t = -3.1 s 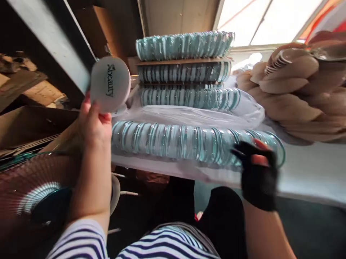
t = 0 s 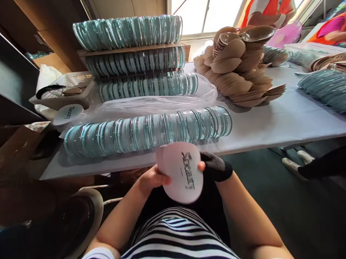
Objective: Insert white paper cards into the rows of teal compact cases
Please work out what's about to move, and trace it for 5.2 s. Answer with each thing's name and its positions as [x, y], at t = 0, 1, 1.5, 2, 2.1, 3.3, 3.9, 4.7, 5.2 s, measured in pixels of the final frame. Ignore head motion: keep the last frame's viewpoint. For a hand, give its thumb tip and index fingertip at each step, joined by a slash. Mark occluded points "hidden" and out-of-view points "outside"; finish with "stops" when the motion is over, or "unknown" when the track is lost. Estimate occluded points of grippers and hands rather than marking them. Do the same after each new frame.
stack of white paper cards: [181, 171] [178, 145] [227, 98] [223, 98] [223, 98] [221, 97] [216, 94] [220, 94] [217, 94]
white paper card: hidden [253, 128] [240, 137] [226, 125] [227, 124] hidden hidden hidden hidden
left hand: [170, 180]/[176, 162] [175, 150]/[173, 142] [227, 99]/[225, 93] [223, 100]/[221, 95] [223, 101]/[220, 95] [220, 100]/[219, 94] [214, 95]/[213, 92] stops
right hand: [197, 167]/[184, 164] [230, 148]/[224, 140] [252, 140]/[252, 143] [228, 128]/[226, 129] [226, 128]/[226, 128] [227, 117]/[230, 129] [222, 115]/[220, 117] unknown

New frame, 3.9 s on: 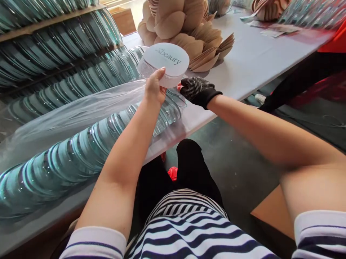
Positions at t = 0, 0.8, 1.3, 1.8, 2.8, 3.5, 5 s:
stack of white paper cards: [164, 63] [169, 62] [165, 63] [165, 62] [163, 63] [164, 63] [184, 57]
left hand: [162, 65]/[161, 61] [165, 64]/[163, 59] [165, 66]/[163, 60] [163, 67]/[161, 60] [162, 68]/[160, 61] [163, 69]/[160, 60] [171, 72]/[165, 68]

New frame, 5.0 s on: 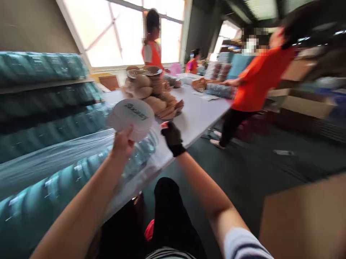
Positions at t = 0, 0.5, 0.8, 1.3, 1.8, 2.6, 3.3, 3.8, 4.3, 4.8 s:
stack of white paper cards: [131, 119] [114, 145] [102, 136] [104, 129] [104, 128] [102, 129] [95, 136] [82, 133] stops
white paper card: hidden hidden [142, 117] [145, 162] [130, 150] hidden hidden hidden hidden hidden
white paper card: hidden hidden hidden hidden hidden hidden hidden [137, 169] [115, 161] hidden
left hand: [123, 128]/[118, 125] [115, 155]/[113, 148] [109, 145]/[105, 138] [105, 133]/[99, 125] [106, 133]/[100, 127] [104, 135]/[100, 131] [102, 145]/[99, 141] [84, 137]/[76, 131] [86, 139]/[79, 132] [86, 138]/[80, 132]
right hand: [141, 133]/[141, 134] [135, 145]/[140, 128] [141, 131]/[143, 130] [150, 160]/[153, 157] [135, 151]/[137, 151] [128, 125]/[128, 120] [112, 139]/[116, 124] [146, 172]/[149, 165] [121, 165]/[125, 163] [109, 174]/[107, 173]

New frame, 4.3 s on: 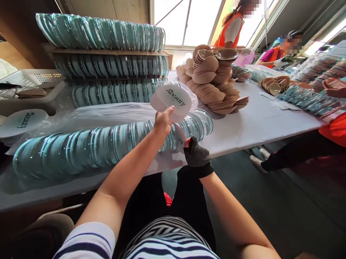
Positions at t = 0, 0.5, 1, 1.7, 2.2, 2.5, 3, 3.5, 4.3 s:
stack of white paper cards: [171, 102] [171, 101] [173, 101] [153, 99] [154, 101] [153, 100] [150, 100] [147, 99] outside
white paper card: hidden hidden hidden [190, 139] [166, 138] [163, 130] [160, 132] hidden hidden
row of teal compact cases: [116, 145] [116, 145] [116, 145] [116, 145] [116, 145] [116, 145] [116, 145] [116, 145] [137, 139]
left hand: [174, 107]/[168, 100] [174, 106]/[170, 100] [178, 108]/[174, 104] [157, 105]/[152, 97] [157, 105]/[152, 97] [157, 105]/[152, 97] [154, 103]/[149, 97] [151, 101]/[146, 97] outside
right hand: [186, 140]/[187, 140] [176, 142]/[173, 140] [195, 109]/[193, 106] [200, 141]/[204, 132] [170, 142]/[173, 136] [169, 136]/[172, 135] [164, 134]/[163, 137] [158, 137]/[161, 139] [163, 134]/[170, 137]

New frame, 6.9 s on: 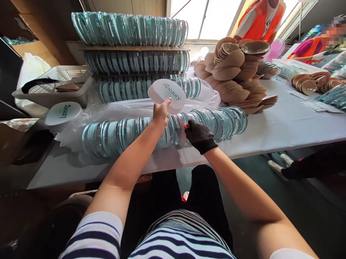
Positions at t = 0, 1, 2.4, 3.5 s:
stack of white paper cards: [167, 95] [166, 94] [151, 97] [142, 92]
left hand: [172, 97]/[167, 91] [171, 97]/[166, 91] [153, 101]/[147, 95] [150, 99]/[145, 93]
right hand: [187, 127]/[186, 128] [187, 117]/[185, 118] [172, 134]/[173, 135] [185, 111]/[187, 98]

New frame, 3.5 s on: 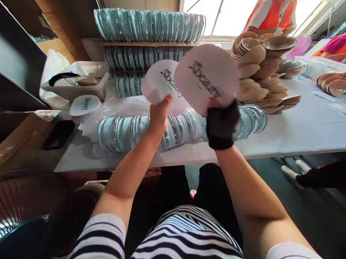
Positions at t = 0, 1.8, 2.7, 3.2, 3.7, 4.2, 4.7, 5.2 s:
stack of white paper cards: [162, 86] [73, 116] [148, 117] [169, 91] [167, 94] [163, 93] stops
white paper card: hidden hidden [164, 109] [193, 137] [189, 137] [177, 125] hidden hidden
row of teal compact cases: [183, 128] [188, 126] [212, 120] stops
left hand: [170, 94]/[165, 88] [91, 125]/[88, 119] [163, 123]/[153, 115] [171, 93]/[165, 85] [168, 96]/[163, 88] [165, 94]/[161, 89] [164, 97]/[161, 90] [165, 98]/[162, 92]
right hand: [207, 107]/[209, 94] [171, 134]/[170, 121] [169, 128]/[168, 114] [204, 138]/[202, 130] [197, 138]/[195, 129] [181, 128]/[184, 125] [180, 131]/[180, 132] [179, 128]/[177, 130]

